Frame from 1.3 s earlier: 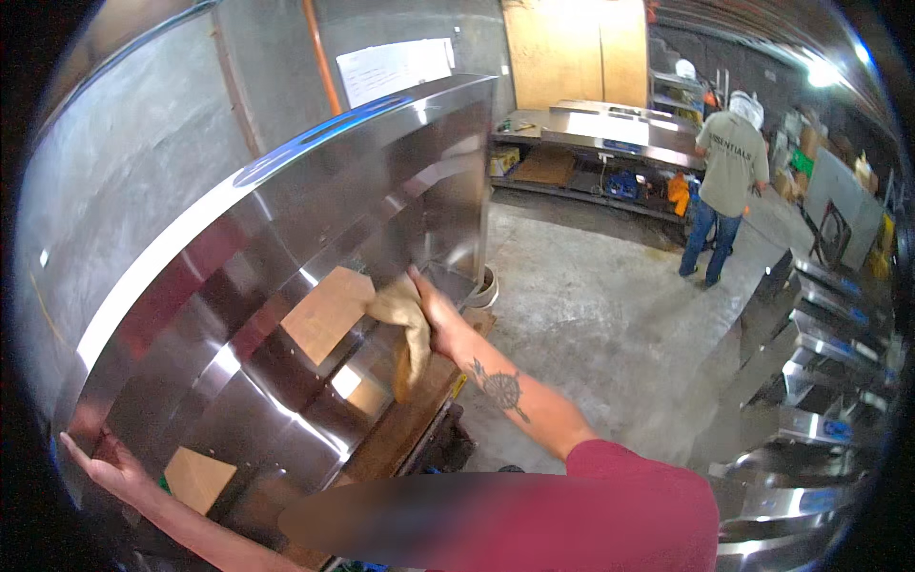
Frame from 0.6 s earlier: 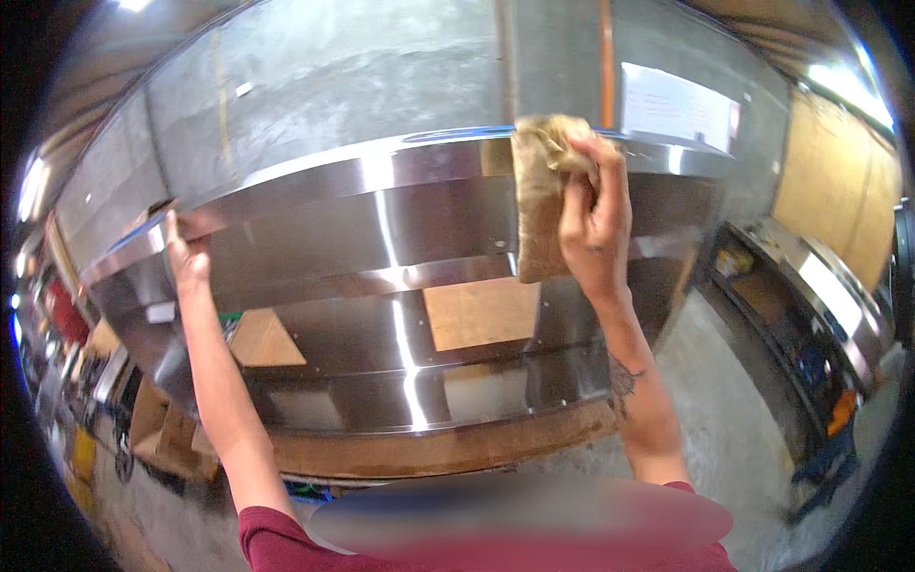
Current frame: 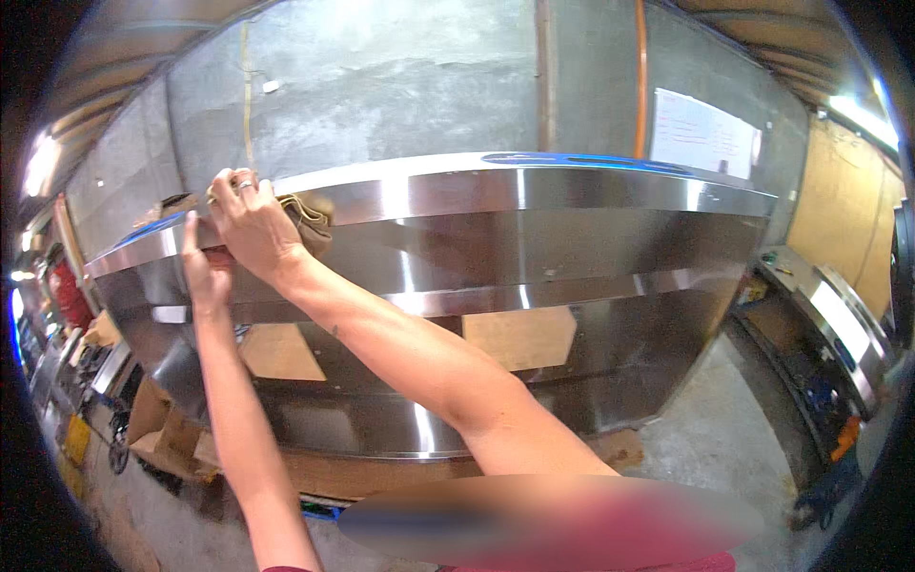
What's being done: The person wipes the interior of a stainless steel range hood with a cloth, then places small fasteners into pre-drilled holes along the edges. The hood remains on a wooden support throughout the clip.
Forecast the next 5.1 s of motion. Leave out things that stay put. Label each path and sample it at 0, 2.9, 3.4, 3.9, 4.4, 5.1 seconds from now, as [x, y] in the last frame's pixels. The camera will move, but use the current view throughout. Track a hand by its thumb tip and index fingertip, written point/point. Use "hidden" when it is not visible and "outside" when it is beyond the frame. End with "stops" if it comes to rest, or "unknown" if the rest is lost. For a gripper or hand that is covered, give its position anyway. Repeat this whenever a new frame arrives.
tan wiping cloth: [306, 222] [675, 379] [622, 421] [513, 494] [668, 272] [500, 275]
stainless steel range hood: [422, 312] hidden hidden [433, 329] [481, 308] [489, 291]
right hand: [224, 215]/[228, 188] [663, 379]/[680, 383] [620, 413]/[629, 423] [514, 466]/[501, 471] [654, 285]/[672, 272] [484, 290]/[498, 282]

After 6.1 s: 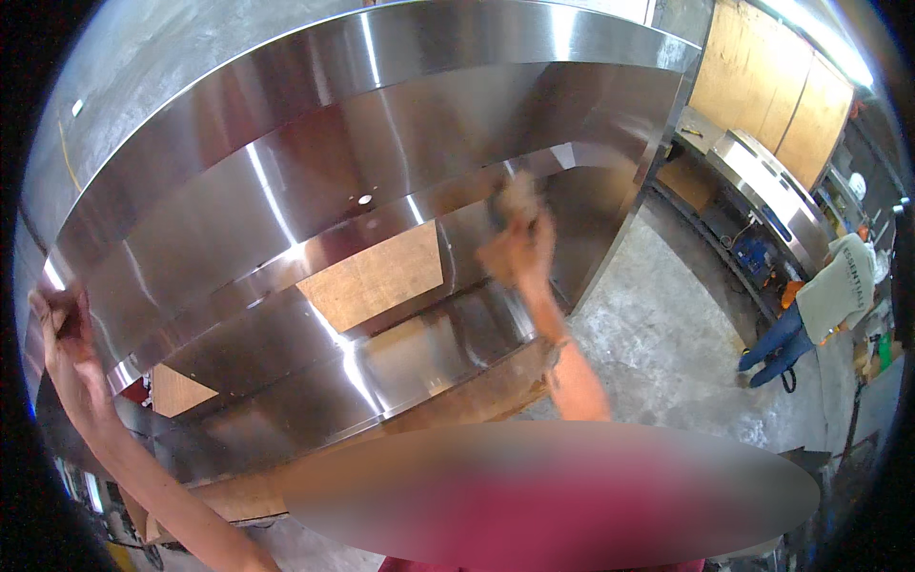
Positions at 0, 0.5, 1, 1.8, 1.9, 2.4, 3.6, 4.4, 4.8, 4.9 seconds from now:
tan wiping cloth: [515, 197] [484, 176] [330, 231] [159, 326] [143, 339] [99, 384] [112, 409] hidden [39, 263] hidden
stainless steel range hood: [322, 272] [316, 276] [183, 331] stops
right hand: [506, 218]/[522, 200] [460, 192]/[476, 172] [316, 271]/[316, 242] [157, 358]/[155, 341] [144, 368]/[139, 355] [102, 407]/[98, 396] [122, 413]/[102, 403] unknown

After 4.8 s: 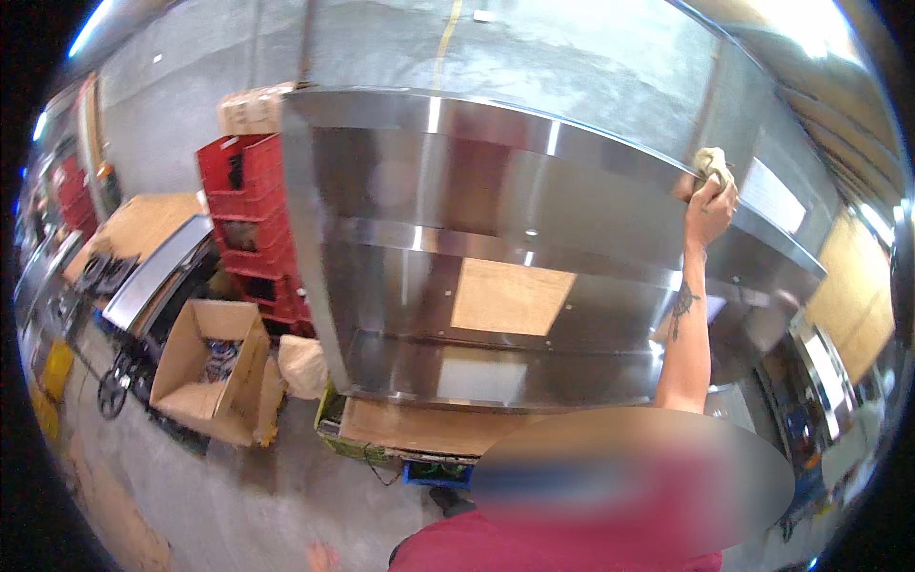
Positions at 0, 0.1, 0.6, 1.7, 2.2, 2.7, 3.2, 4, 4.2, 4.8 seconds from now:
tan wiping cloth: [711, 172] [678, 150] [399, 92] [347, 271] [357, 380] [432, 400] [624, 417] [621, 367] [615, 392] [615, 392]
stainless steel range hood: [550, 279] [550, 279] [550, 279] [550, 279] [550, 279] [550, 279] [550, 279] [550, 279] [550, 279] [608, 328]
left hand: [322, 531]/[325, 534] [328, 528]/[330, 529] outside outside outside outside outside outside outside [520, 431]/[518, 416]
right hand: [713, 175]/[718, 174] [684, 160]/[690, 158] [347, 97]/[363, 77] [329, 306]/[308, 290] [351, 401]/[333, 392] [435, 424]/[420, 416] [603, 435]/[602, 429] [640, 382]/[633, 383] [635, 433]/[630, 436] [621, 427]/[625, 414]

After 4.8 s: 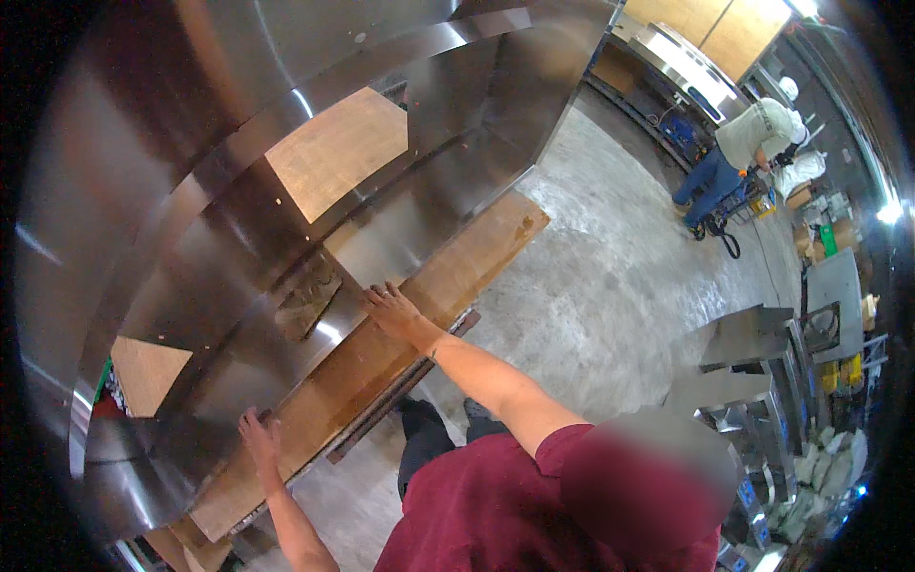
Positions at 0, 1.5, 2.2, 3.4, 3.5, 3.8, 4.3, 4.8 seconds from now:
stainless steel range hood: [243, 243] [237, 256] [134, 321] stops
small red cup: hidden hidden hidden hidden hidden hidden [455, 512] outside
left hand: [272, 424]/[258, 413] [271, 447]/[262, 436] [513, 460]/[504, 468] [509, 452]/[500, 473] [507, 447]/[501, 467] [496, 433]/[482, 446] [464, 491]/[436, 507] [430, 564]/outside
right hand: [372, 321]/[365, 301] [376, 342]/[368, 329] [530, 365]/[524, 362] [442, 342]/[438, 335] [449, 354]/[440, 352] [466, 403]/[445, 410] [464, 508]/[432, 526] outside

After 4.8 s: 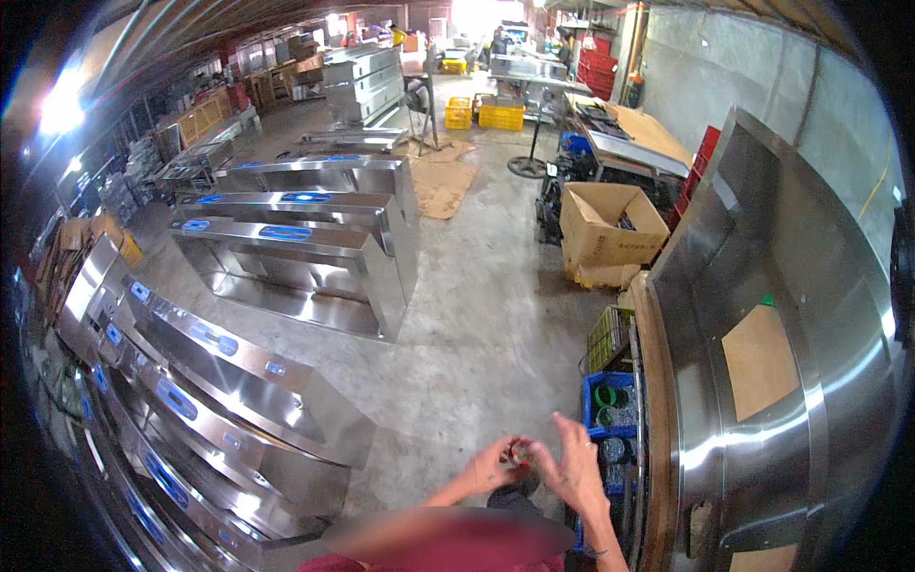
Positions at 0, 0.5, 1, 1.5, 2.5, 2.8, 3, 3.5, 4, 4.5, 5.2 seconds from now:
small red cup: [519, 453] [590, 330] [627, 281] [633, 227] [668, 211] [658, 219] [652, 221] [644, 221] stops
thin applicator stick: hidden [604, 332] [638, 282] [642, 222] [729, 128] [750, 102] [753, 105] hidden hidden hidden hidden
left hand: [527, 471]/[524, 439] [599, 350]/[590, 316] [627, 295]/[627, 267] [629, 237]/[634, 216] [669, 220]/[674, 205] [660, 228]/[663, 216] [653, 229]/[655, 217] [646, 230]/[649, 216] stops
right hand: [536, 451]/[561, 418] [624, 340]/[629, 323] [644, 282]/[644, 285] [646, 226]/[649, 224] [743, 150]/[744, 148] [754, 107]/[756, 101] [755, 109]/[758, 105] stops

